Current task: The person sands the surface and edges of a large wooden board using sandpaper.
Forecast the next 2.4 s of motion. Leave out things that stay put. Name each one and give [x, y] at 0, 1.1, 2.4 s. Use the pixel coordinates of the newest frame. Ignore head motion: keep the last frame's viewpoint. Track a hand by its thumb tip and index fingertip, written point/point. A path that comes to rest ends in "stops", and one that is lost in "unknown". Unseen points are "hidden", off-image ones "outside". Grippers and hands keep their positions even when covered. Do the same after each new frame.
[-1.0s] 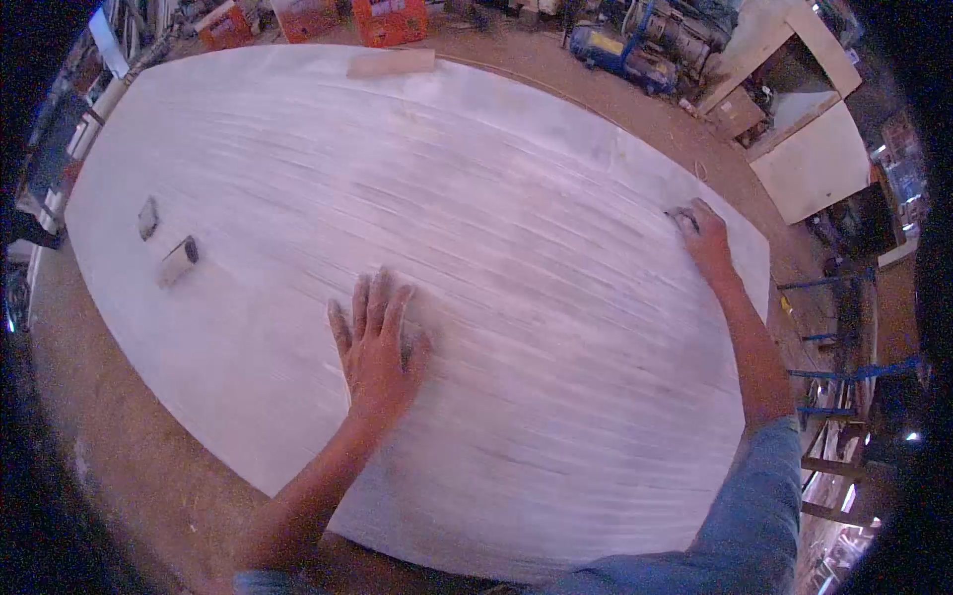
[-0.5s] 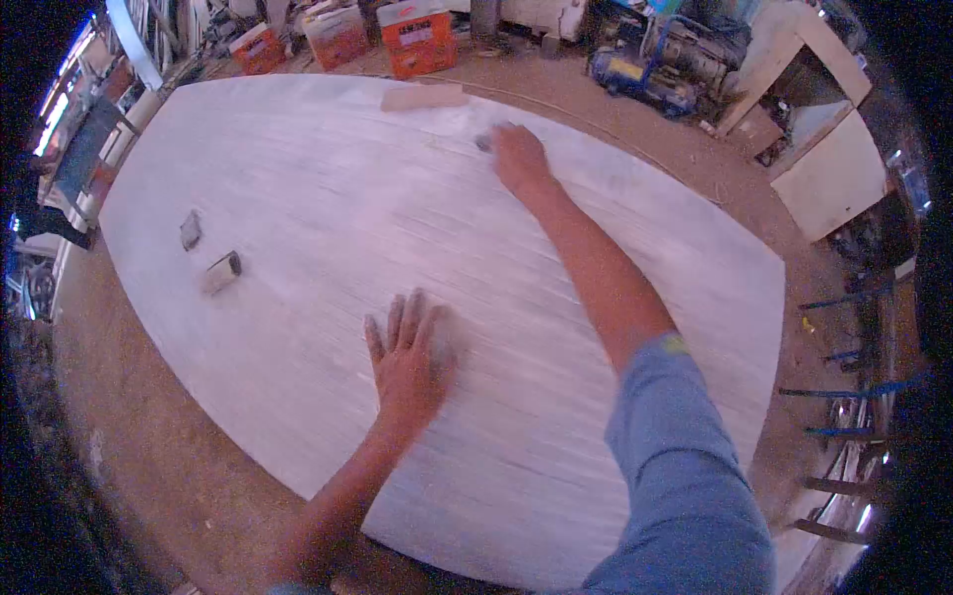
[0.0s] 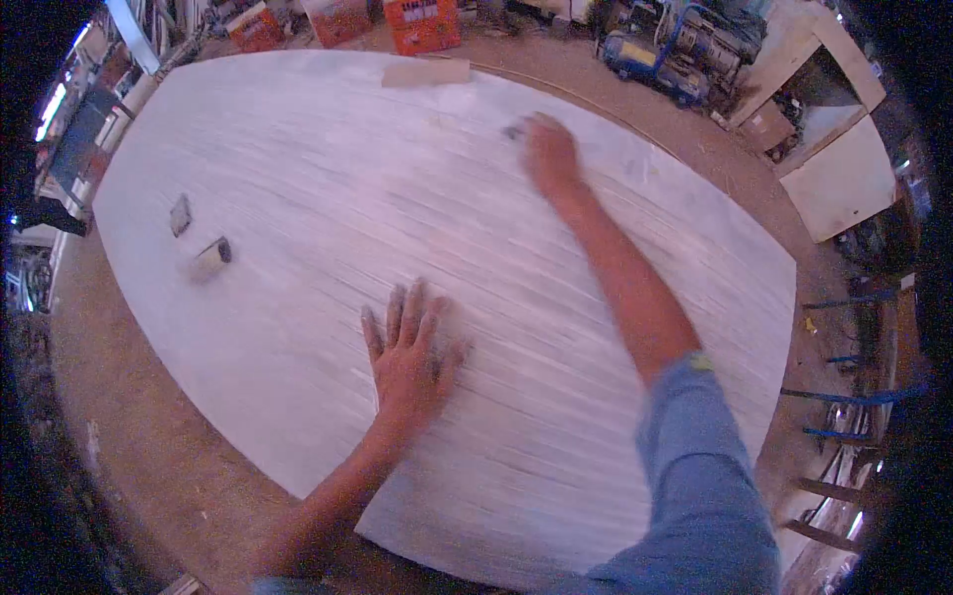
worn folded sandpaper piece: [517, 132] [773, 286] outside
left hand: [455, 346]/[438, 298] [449, 343]/[439, 296] outside/[600, 592]
right hand: [540, 146]/[533, 134] [760, 290]/[759, 274] [640, 586]/[645, 576]

